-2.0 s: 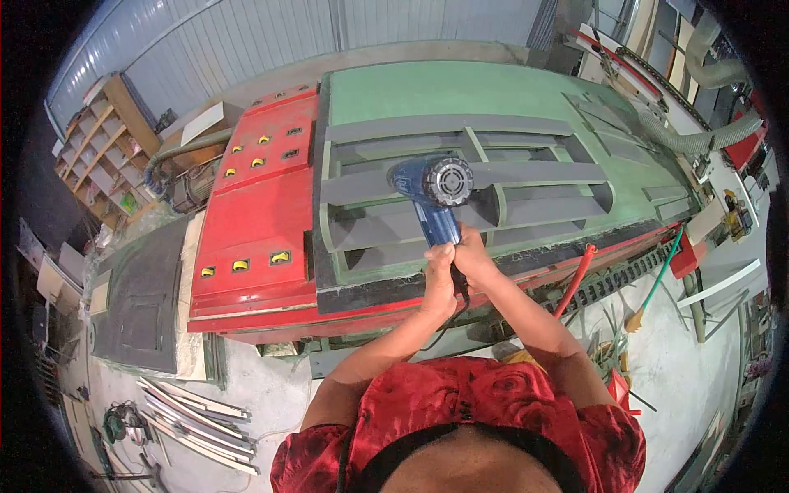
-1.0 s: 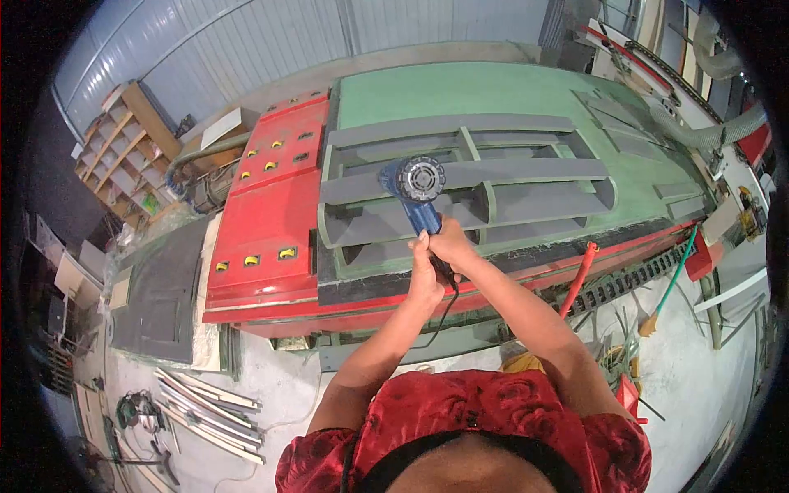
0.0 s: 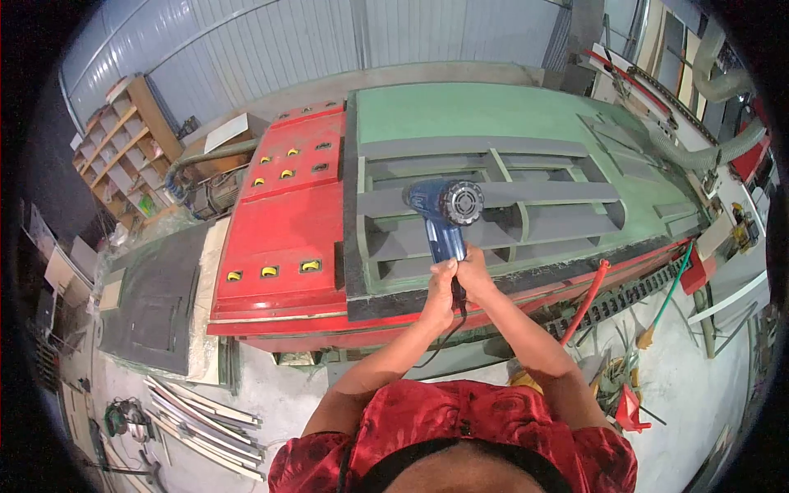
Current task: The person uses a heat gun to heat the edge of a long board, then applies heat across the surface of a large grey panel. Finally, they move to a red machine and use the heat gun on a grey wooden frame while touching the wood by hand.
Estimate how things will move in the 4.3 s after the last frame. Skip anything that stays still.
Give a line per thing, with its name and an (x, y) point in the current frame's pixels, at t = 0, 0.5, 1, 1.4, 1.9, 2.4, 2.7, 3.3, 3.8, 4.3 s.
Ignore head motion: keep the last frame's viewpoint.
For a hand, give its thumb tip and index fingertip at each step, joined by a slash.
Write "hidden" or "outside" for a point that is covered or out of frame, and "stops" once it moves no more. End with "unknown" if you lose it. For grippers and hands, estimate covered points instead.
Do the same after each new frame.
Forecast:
blue heat gun: (441, 210) (386, 214) (394, 214) (490, 219) (529, 251) (532, 253) (521, 249) (474, 253) (454, 254) (404, 255)
left hand: (449, 261)/(462, 268) (395, 265)/(409, 270) (377, 452)/(402, 435) (410, 475)/(451, 432) (444, 355)/(456, 326) (528, 312)/(512, 291) (530, 305)/(508, 287) (491, 296)/(486, 288) (472, 296)/(470, 287) (426, 293)/(424, 287)
right hand: (436, 265)/(445, 253) (382, 269)/(393, 255) (389, 272)/(397, 261) (475, 276)/(485, 263) (513, 299)/(521, 293) (516, 299)/(523, 290) (509, 299)/(514, 288) (473, 301)/(477, 290) (455, 309)/(459, 294) (412, 307)/(414, 294)

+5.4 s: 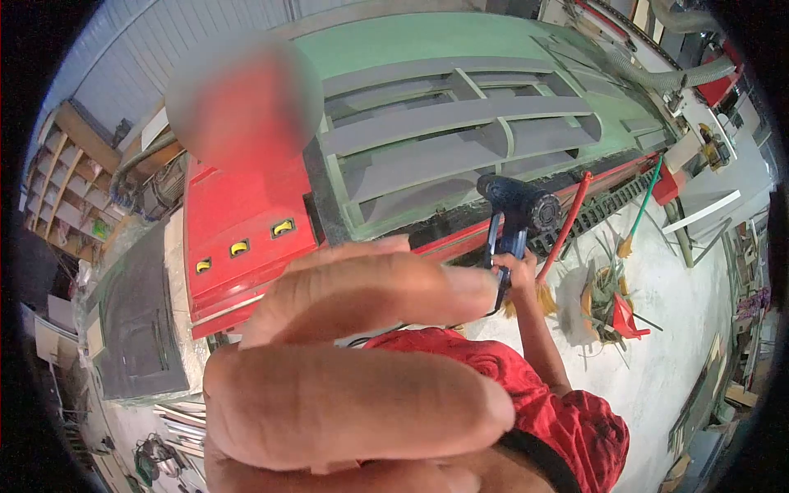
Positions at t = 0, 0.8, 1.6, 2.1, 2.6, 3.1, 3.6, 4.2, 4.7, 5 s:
blue heat gun: (518, 208) (482, 213) (442, 222) (412, 232) (463, 201) (529, 71) (500, 41) (485, 37) (456, 32) (442, 35)
left hand: outside/(421, 479) (323, 224)/(323, 196) (431, 279)/(423, 265) (429, 277)/(424, 271) (406, 256)/(410, 247) (363, 252)/(369, 245) (370, 220)/(370, 215) (381, 209)/(380, 205) (369, 215)/(370, 210) (355, 226)/(356, 221)
right hand: (496, 257)/(503, 249) (469, 270)/(473, 259) (437, 279)/(440, 264) (418, 291)/(420, 279) (462, 271)/(467, 258) (515, 121)/(520, 121) (485, 64)/(490, 67) (472, 60)/(476, 63) (452, 62)/(455, 62) (438, 64)/(442, 65)

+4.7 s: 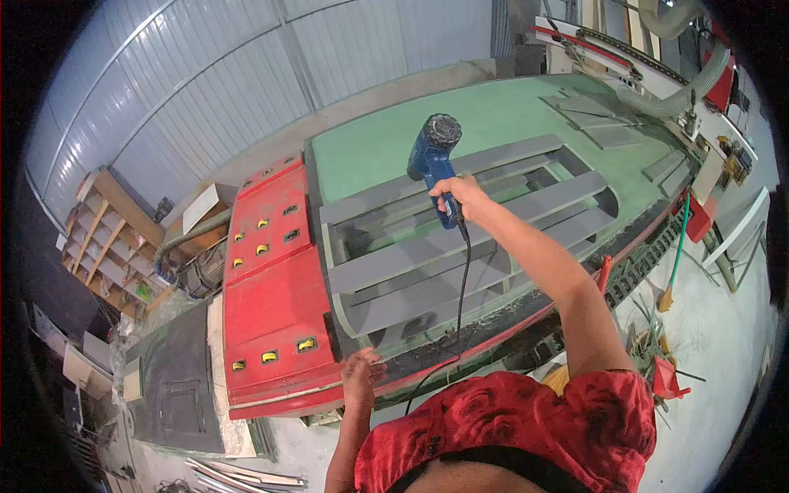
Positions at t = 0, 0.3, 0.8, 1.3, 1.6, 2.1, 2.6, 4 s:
blue heat gun: (435, 154) (421, 161) (410, 164) (337, 190) (326, 198) (321, 220) (318, 238) (460, 213)
left hand: (366, 357)/(369, 350) (355, 365)/(358, 358) (354, 372)/(357, 363) (337, 384)/(342, 378) (332, 390)/(337, 385) (334, 324)/(339, 310) (348, 298)/(348, 280) (397, 344)/(388, 314)
right hand: (435, 193)/(439, 190) (421, 197)/(427, 195) (413, 202)/(417, 201) (345, 227)/(351, 223) (333, 233)/(338, 232) (339, 263)/(345, 260) (345, 281)/(347, 279) (461, 281)/(469, 274)

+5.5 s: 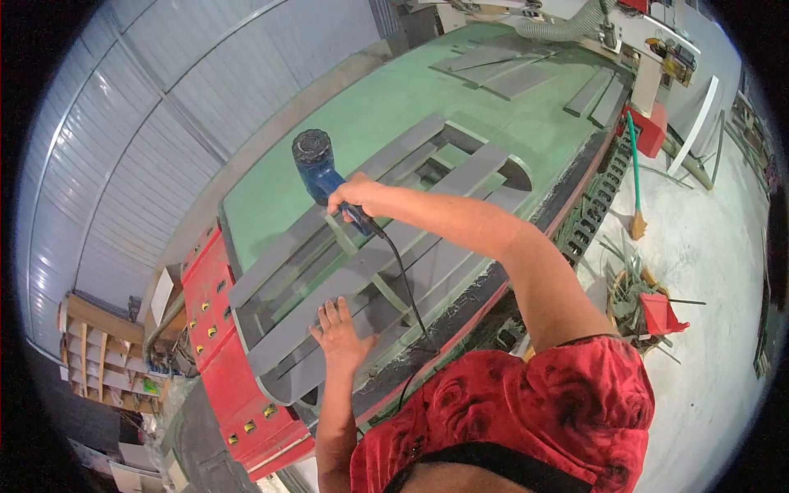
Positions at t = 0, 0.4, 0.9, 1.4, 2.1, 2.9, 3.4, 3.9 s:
blue heat gun: (319, 171) (358, 139) (377, 131) (401, 113) (433, 102) (332, 188) (346, 211) (405, 178)
left hand: (374, 338)/(339, 299) (373, 341)/(337, 299) (374, 341)/(339, 300) (374, 342)/(338, 300) (372, 341)/(336, 299) (374, 233)/(367, 225) (385, 240)/(392, 232) (443, 240)/(424, 217)
right hand: (330, 208)/(338, 203) (367, 176)/(373, 172) (386, 166)/(392, 163) (407, 148)/(412, 145) (434, 126)/(436, 126) (373, 224)/(374, 218) (387, 249)/(384, 240) (436, 235)/(434, 227)

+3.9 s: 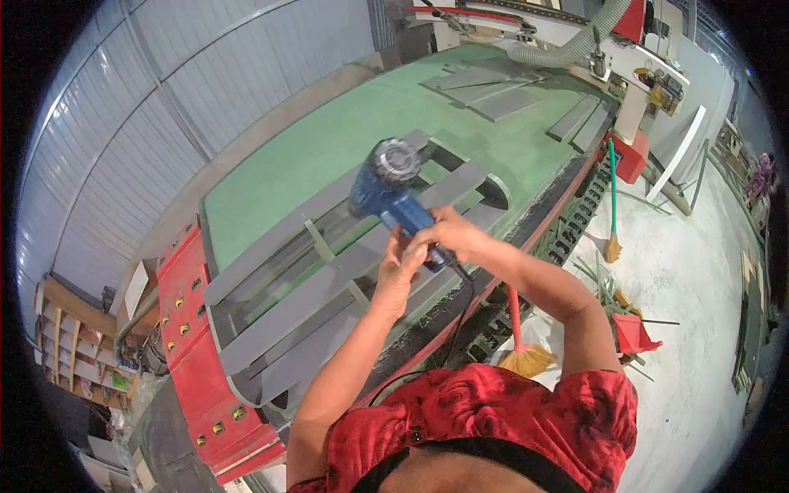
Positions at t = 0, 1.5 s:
blue heat gun: (388, 187) (533, 188)
left hand: (421, 248)/(403, 226) (464, 306)/(458, 295)
right hand: (414, 243)/(412, 236) (526, 247)/(531, 240)

